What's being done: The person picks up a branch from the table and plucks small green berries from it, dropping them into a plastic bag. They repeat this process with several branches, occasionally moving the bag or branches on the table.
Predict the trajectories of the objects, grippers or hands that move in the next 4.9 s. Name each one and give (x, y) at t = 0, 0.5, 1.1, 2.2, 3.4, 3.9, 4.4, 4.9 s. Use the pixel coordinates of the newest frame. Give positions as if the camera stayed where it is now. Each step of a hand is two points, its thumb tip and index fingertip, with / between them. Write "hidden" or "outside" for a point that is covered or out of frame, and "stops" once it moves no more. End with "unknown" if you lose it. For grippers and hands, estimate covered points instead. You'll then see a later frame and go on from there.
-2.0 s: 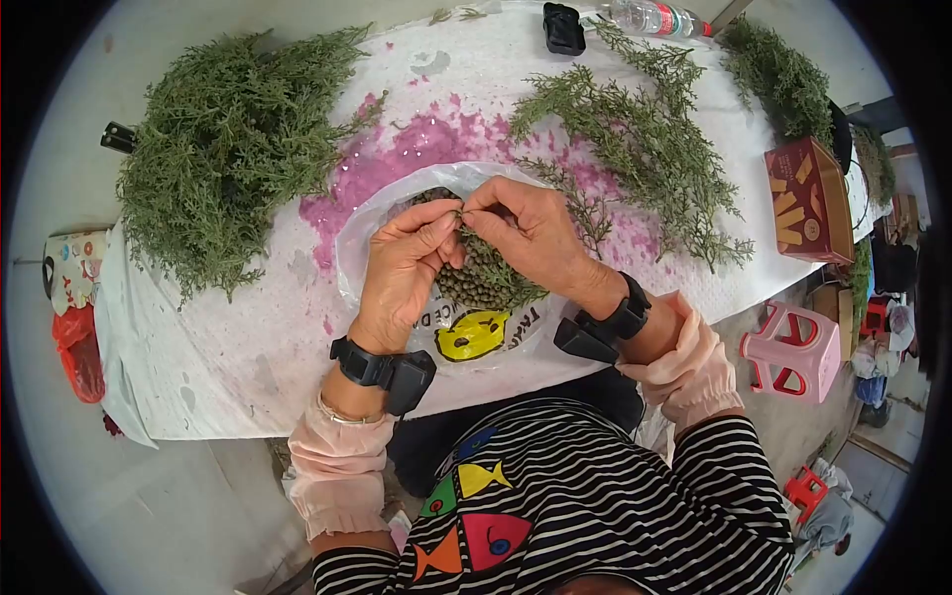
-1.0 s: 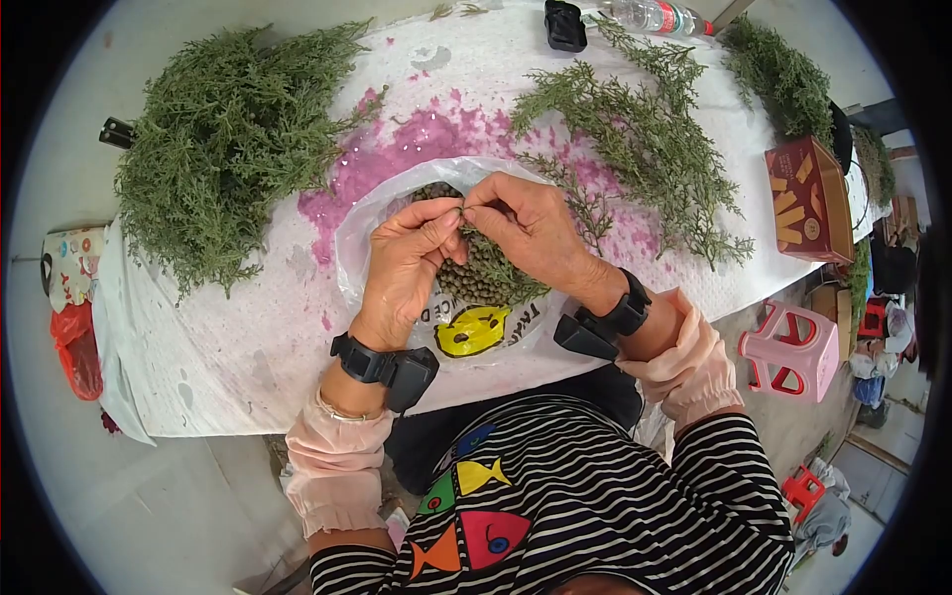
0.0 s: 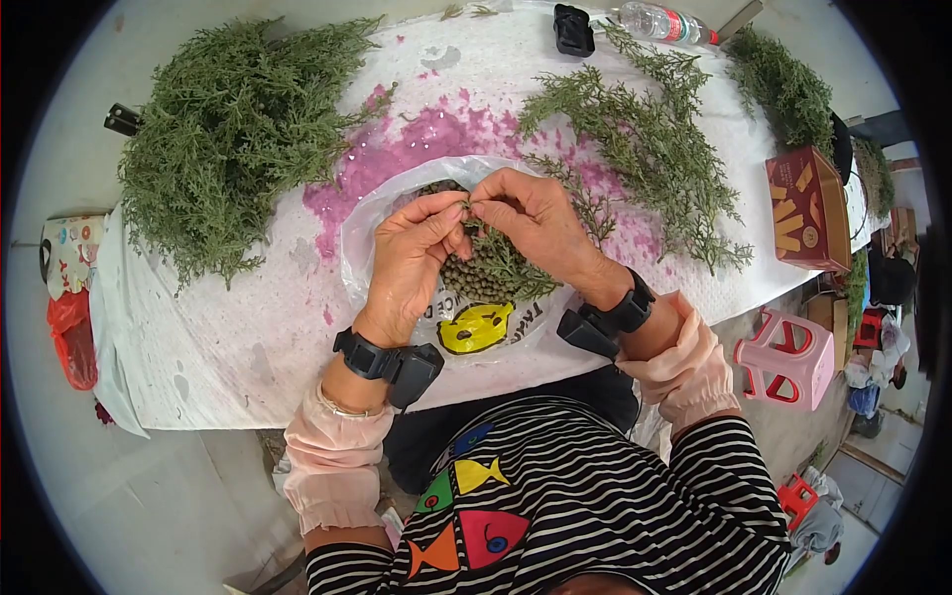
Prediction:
small green cypress sprig: (583, 198) (583, 198) (583, 198) (593, 224) (492, 246) (508, 251) stops
right hand: (482, 208)/(480, 207) (483, 208)/(483, 206) (489, 197)/(487, 195) (619, 241)/(606, 208) (487, 181)/(474, 172) (492, 199)/(480, 187) (496, 191)/(495, 177) (482, 208)/(482, 190)

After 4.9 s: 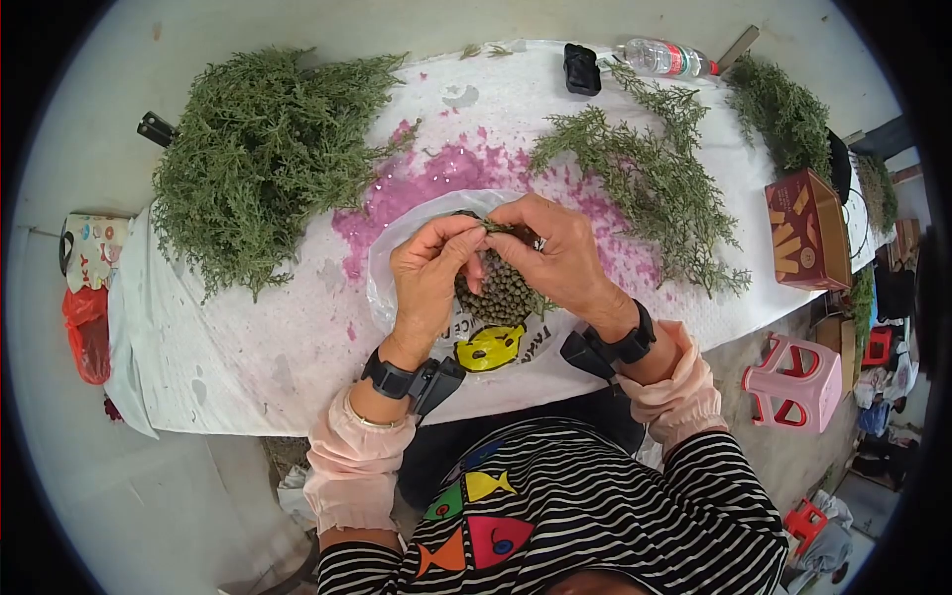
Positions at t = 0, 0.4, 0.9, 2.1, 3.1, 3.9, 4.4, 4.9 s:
right hand: (497, 238)/(497, 222) (499, 234)/(492, 227) (506, 220)/(501, 218) (500, 231)/(498, 227) stops

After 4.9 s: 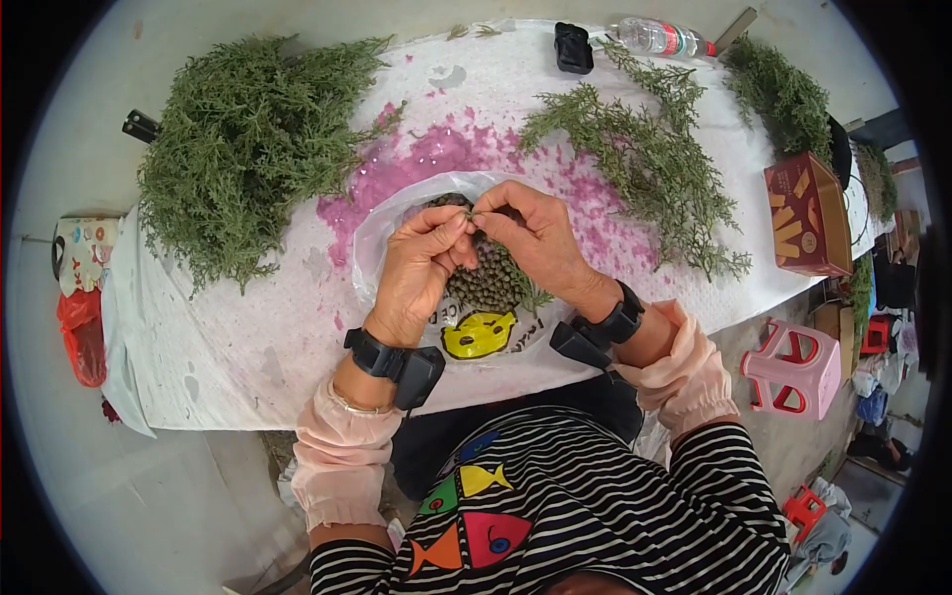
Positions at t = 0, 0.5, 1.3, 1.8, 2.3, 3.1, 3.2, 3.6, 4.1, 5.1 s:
small green cypress sprig: (521, 274) (521, 278) (488, 230) hidden hidden hidden hidden hidden hidden hidden
slender forked cypress sprig: hidden hidden hidden hidden (625, 122) (654, 155) (659, 132) (590, 149) (613, 160) (524, 213)
large green cypress branch: (626, 146) (626, 146) (626, 146) (608, 178) (662, 153) (689, 154) (671, 143) (670, 140) (689, 147) (711, 193)
left hand: (455, 218)/(463, 211) (455, 217)/(463, 211) (486, 204)/(484, 174) (140, 105)/(140, 97) (575, 133)/(563, 83) (652, 141)/(652, 134) (627, 148)/(627, 137) (523, 218)/(515, 168) (576, 201)/(577, 164) (501, 287)/(508, 240)
right hand: (485, 217)/(483, 216) (484, 218)/(481, 216) (559, 145)/(548, 129) (618, 165)/(614, 146) (713, 127)/(712, 122) (649, 155)/(669, 89) (637, 160)/(646, 109) (634, 155)/(631, 104) (660, 143)/(654, 85) (672, 235)/(683, 197)

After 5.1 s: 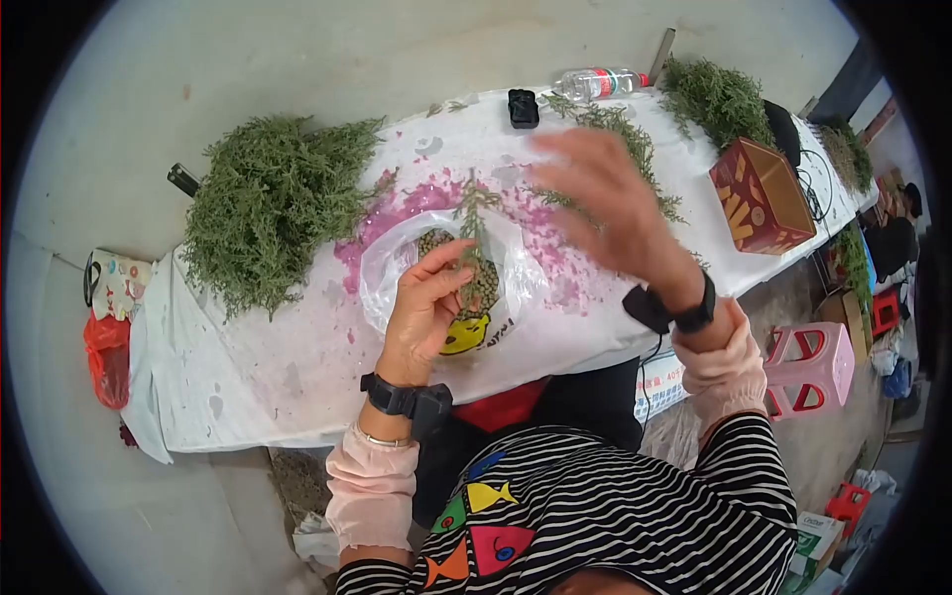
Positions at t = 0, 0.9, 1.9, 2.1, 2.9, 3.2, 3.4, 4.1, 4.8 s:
slender forked cypress sprig: (473, 220) (475, 263) (501, 281) (504, 288) (498, 280) (508, 279) (513, 279) (516, 270) (489, 242)
left hand: (463, 273)/(466, 242) (427, 247)/(431, 229) (437, 248)/(442, 237) (443, 243)/(449, 232) (447, 247)/(455, 247) (459, 252)/(460, 259) (464, 255)/(460, 259) (461, 266)/(461, 255) (431, 241)/(439, 237)
right hand: (562, 203)/(545, 168) (475, 233)/(467, 234) (483, 229)/(472, 235) (483, 229)/(471, 237) (481, 245)/(476, 236) (482, 251)/(474, 253) (484, 256)/(478, 257) (483, 244)/(478, 246) (457, 211)/(450, 212)

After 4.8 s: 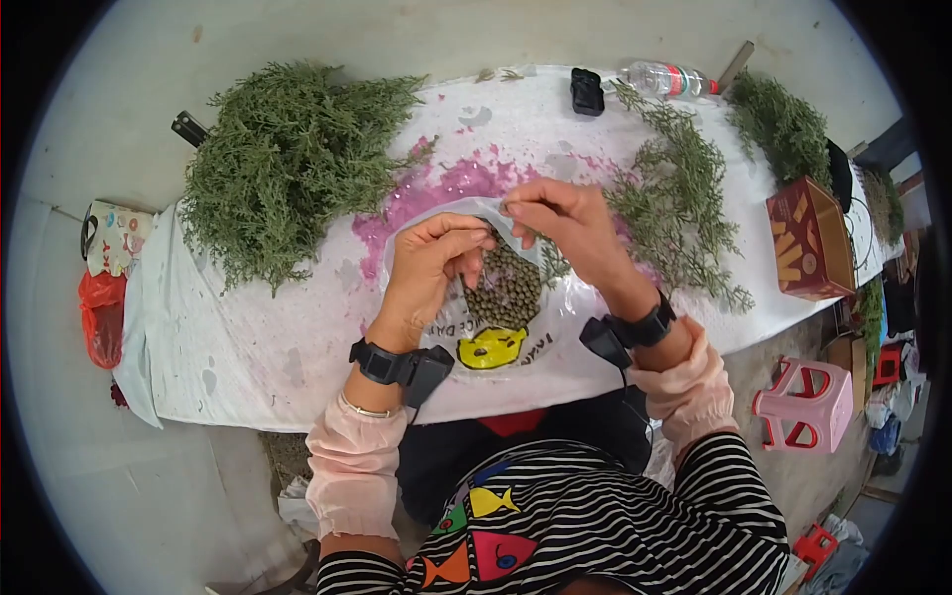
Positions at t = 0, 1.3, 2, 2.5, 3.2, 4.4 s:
slender forked cypress sprig: (547, 253) (516, 252) stops
right hand: (515, 208)/(506, 208) (501, 231)/(500, 226) (501, 231)/(500, 227) (502, 232)/(500, 228) stops

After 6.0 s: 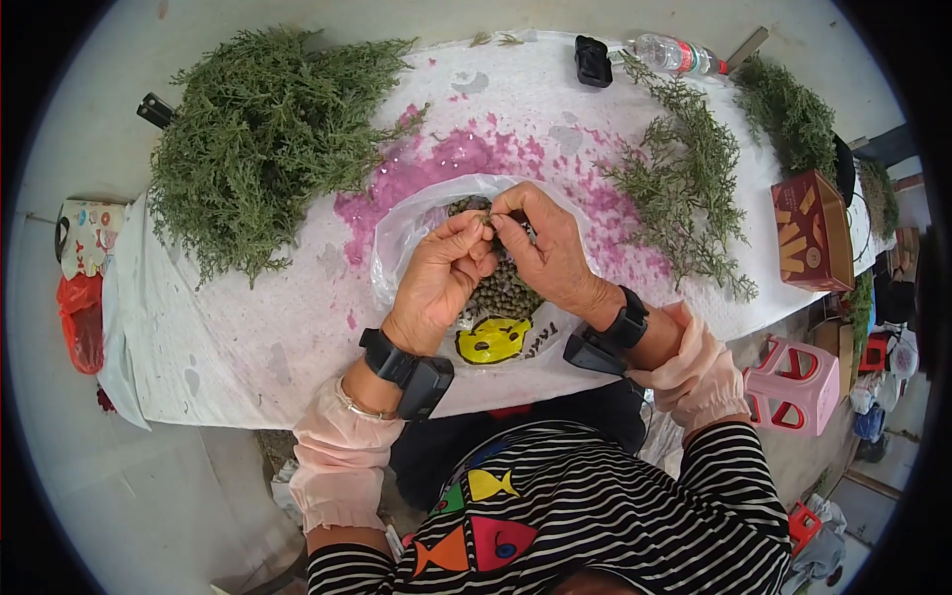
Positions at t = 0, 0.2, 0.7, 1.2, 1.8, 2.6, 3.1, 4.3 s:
slender forked cypress sprig: (518, 239) (517, 240) (517, 242) (539, 266) (116, 112) hidden hidden hidden
short green cypress sprig: (622, 174) (622, 174) (622, 174) hidden hidden (638, 197) (663, 295) (561, 281)
right hand: (502, 219)/(503, 214) (502, 220)/(503, 215) (501, 222)/(503, 217) (537, 189)/(527, 182) (639, 219)/(622, 189) (636, 191)/(633, 165) (650, 224)/(627, 184) (523, 243)/(511, 239)

